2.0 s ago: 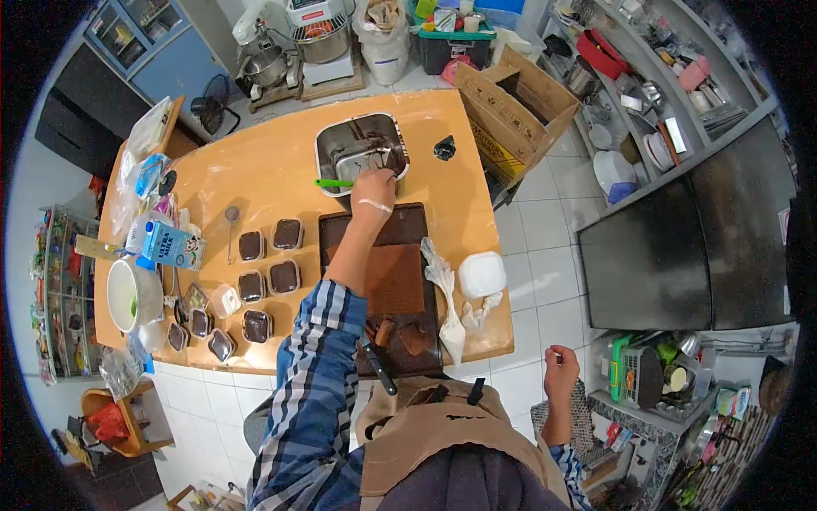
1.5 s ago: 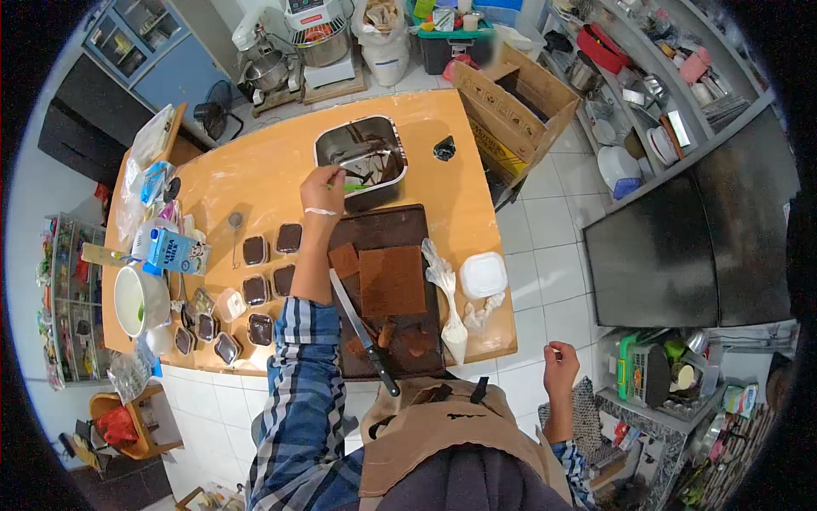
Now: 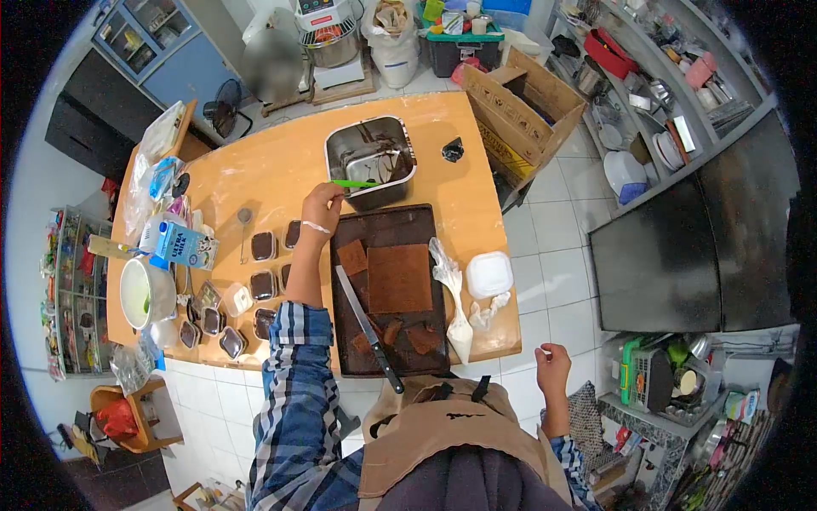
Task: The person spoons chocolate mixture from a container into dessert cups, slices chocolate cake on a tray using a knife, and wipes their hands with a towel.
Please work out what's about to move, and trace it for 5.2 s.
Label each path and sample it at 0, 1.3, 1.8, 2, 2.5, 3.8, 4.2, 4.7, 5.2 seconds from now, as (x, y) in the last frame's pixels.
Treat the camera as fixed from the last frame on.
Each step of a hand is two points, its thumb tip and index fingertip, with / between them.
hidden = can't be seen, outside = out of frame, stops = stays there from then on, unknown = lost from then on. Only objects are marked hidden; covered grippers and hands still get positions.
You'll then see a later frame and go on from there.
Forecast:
left hand: (339, 196)/(341, 190) (343, 195)/(345, 192) (338, 184)/(338, 181) (331, 182)/(330, 183) (327, 189)/(332, 199) (334, 190)/(338, 199) stops
right hand: (538, 351)/(543, 347) (529, 352)/(536, 348) (531, 352)/(537, 347) (530, 352)/(537, 347) (530, 352)/(537, 348) (529, 354)/(534, 349) (529, 352)/(535, 347) (376, 195)/(375, 192) (348, 185)/(341, 182)

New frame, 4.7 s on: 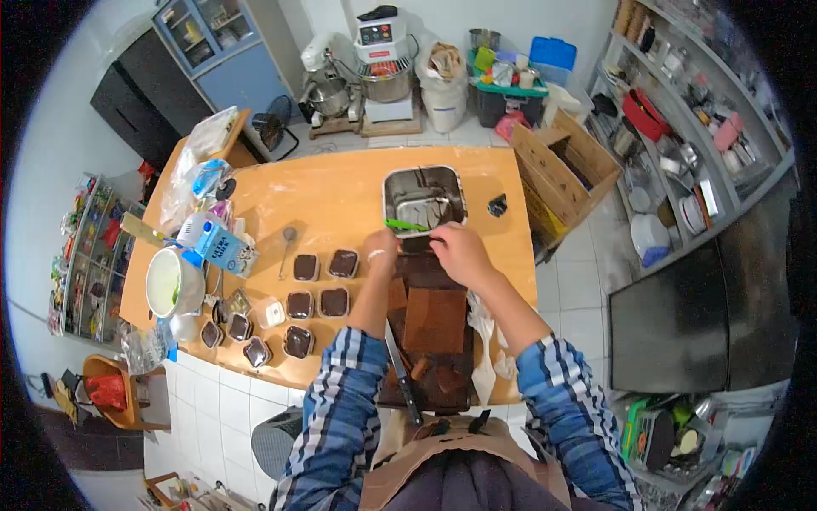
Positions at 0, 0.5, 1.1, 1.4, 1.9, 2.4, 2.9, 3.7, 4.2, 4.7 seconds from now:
green-handled spatula: (406, 226) (394, 227) (397, 227) (398, 228) (395, 228) (397, 228) (405, 207) (397, 231) (399, 228) (410, 222)
left hand: (390, 232)/(394, 243) (388, 233)/(397, 241) (388, 231)/(396, 240) (386, 231)/(394, 240) (383, 229)/(387, 235) (384, 230)/(389, 238) (385, 231)/(393, 238) (384, 233)/(393, 242) (378, 242)/(385, 241) (361, 270)/(367, 265)
right hand: (435, 242)/(433, 239) (402, 226)/(395, 221) (409, 227)/(398, 222) (409, 223)/(403, 220) (406, 226)/(399, 223) (407, 227)/(401, 224) (401, 208)/(405, 203) (401, 234)/(397, 223) (404, 230)/(399, 220) (476, 221)/(479, 212)

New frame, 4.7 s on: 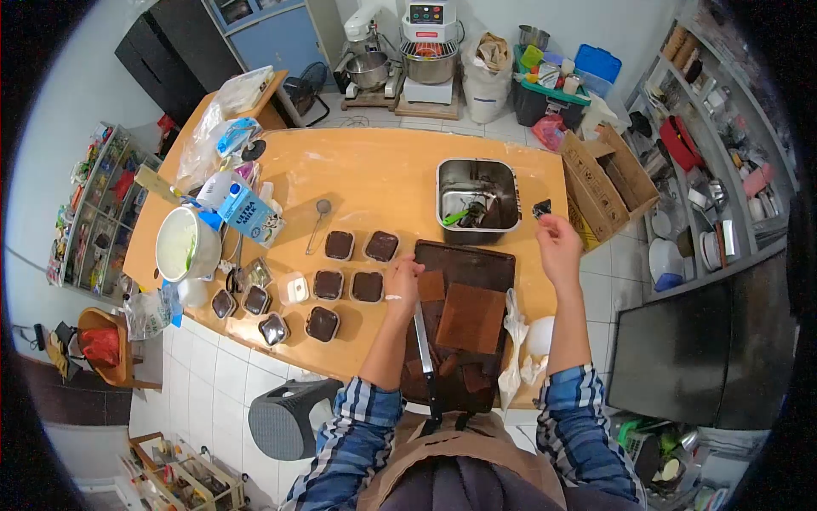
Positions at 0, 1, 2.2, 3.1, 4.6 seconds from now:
crumpled white tissue: hidden (529, 375) (529, 375) (488, 425) (477, 492)
left hand: (410, 259)/(414, 254) (409, 319)/(413, 313) (450, 350)/(454, 348) (479, 376)/(470, 362) (470, 495)/(479, 480)
right hand: (539, 228)/(542, 219) (517, 331)/(521, 318) (561, 346)/(564, 336) (497, 424)/(498, 413) (487, 488)/(486, 479)

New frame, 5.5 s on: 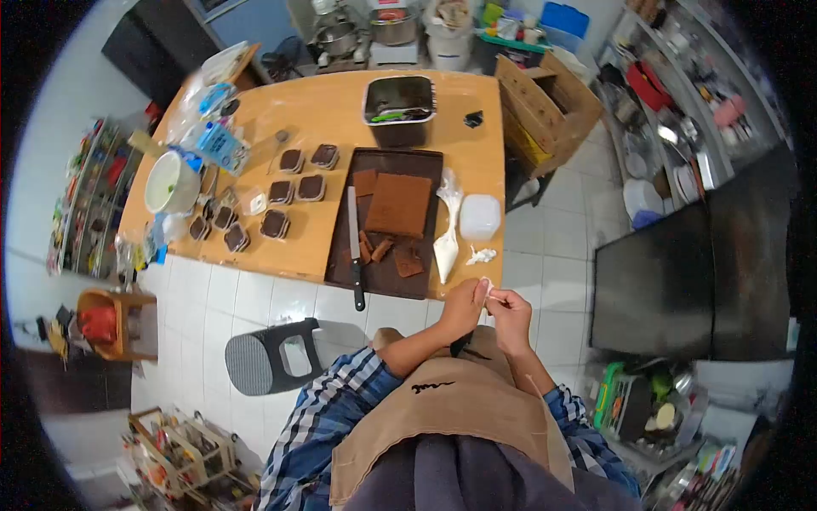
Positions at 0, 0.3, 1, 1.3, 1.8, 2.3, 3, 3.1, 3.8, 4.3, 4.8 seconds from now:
crumpled white tissue: (486, 289) (482, 287) (488, 291) (479, 286) (470, 289) (469, 290) (471, 289) (474, 282) (475, 257) (471, 254) hidden
left hand: (486, 283)/(482, 295) (473, 272)/(486, 289) (483, 287)/(491, 291) (476, 294)/(473, 299) (470, 300)/(463, 295) (467, 293)/(462, 292) (466, 297)/(460, 298) (465, 295)/(457, 296) (393, 329)/(387, 322) (361, 369)/(353, 362) (326, 400)/(312, 392)
right hand: (488, 299)/(487, 293) (477, 293)/(481, 285) (487, 290)/(484, 283) (484, 284)/(483, 282) (467, 287)/(469, 288) (469, 286)/(467, 281) (474, 281)/(473, 279) (480, 274)/(480, 271) (477, 259)/(479, 254) (473, 245)/(478, 242) (342, 343)/(344, 336)

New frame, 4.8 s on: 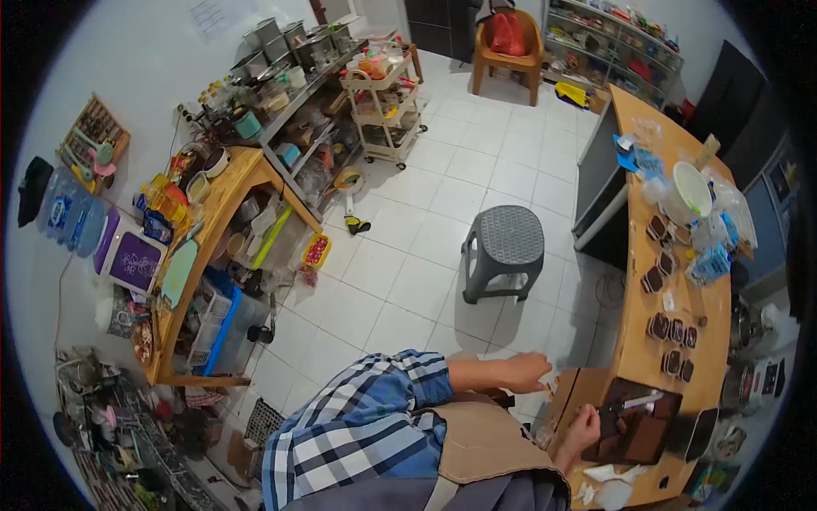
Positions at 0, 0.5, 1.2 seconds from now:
left hand: (538, 389)/(544, 370) (389, 204)/(366, 176) (389, 187)/(379, 170)
right hand: (580, 409)/(582, 408) (526, 320)/(529, 320) (344, 186)/(339, 175)

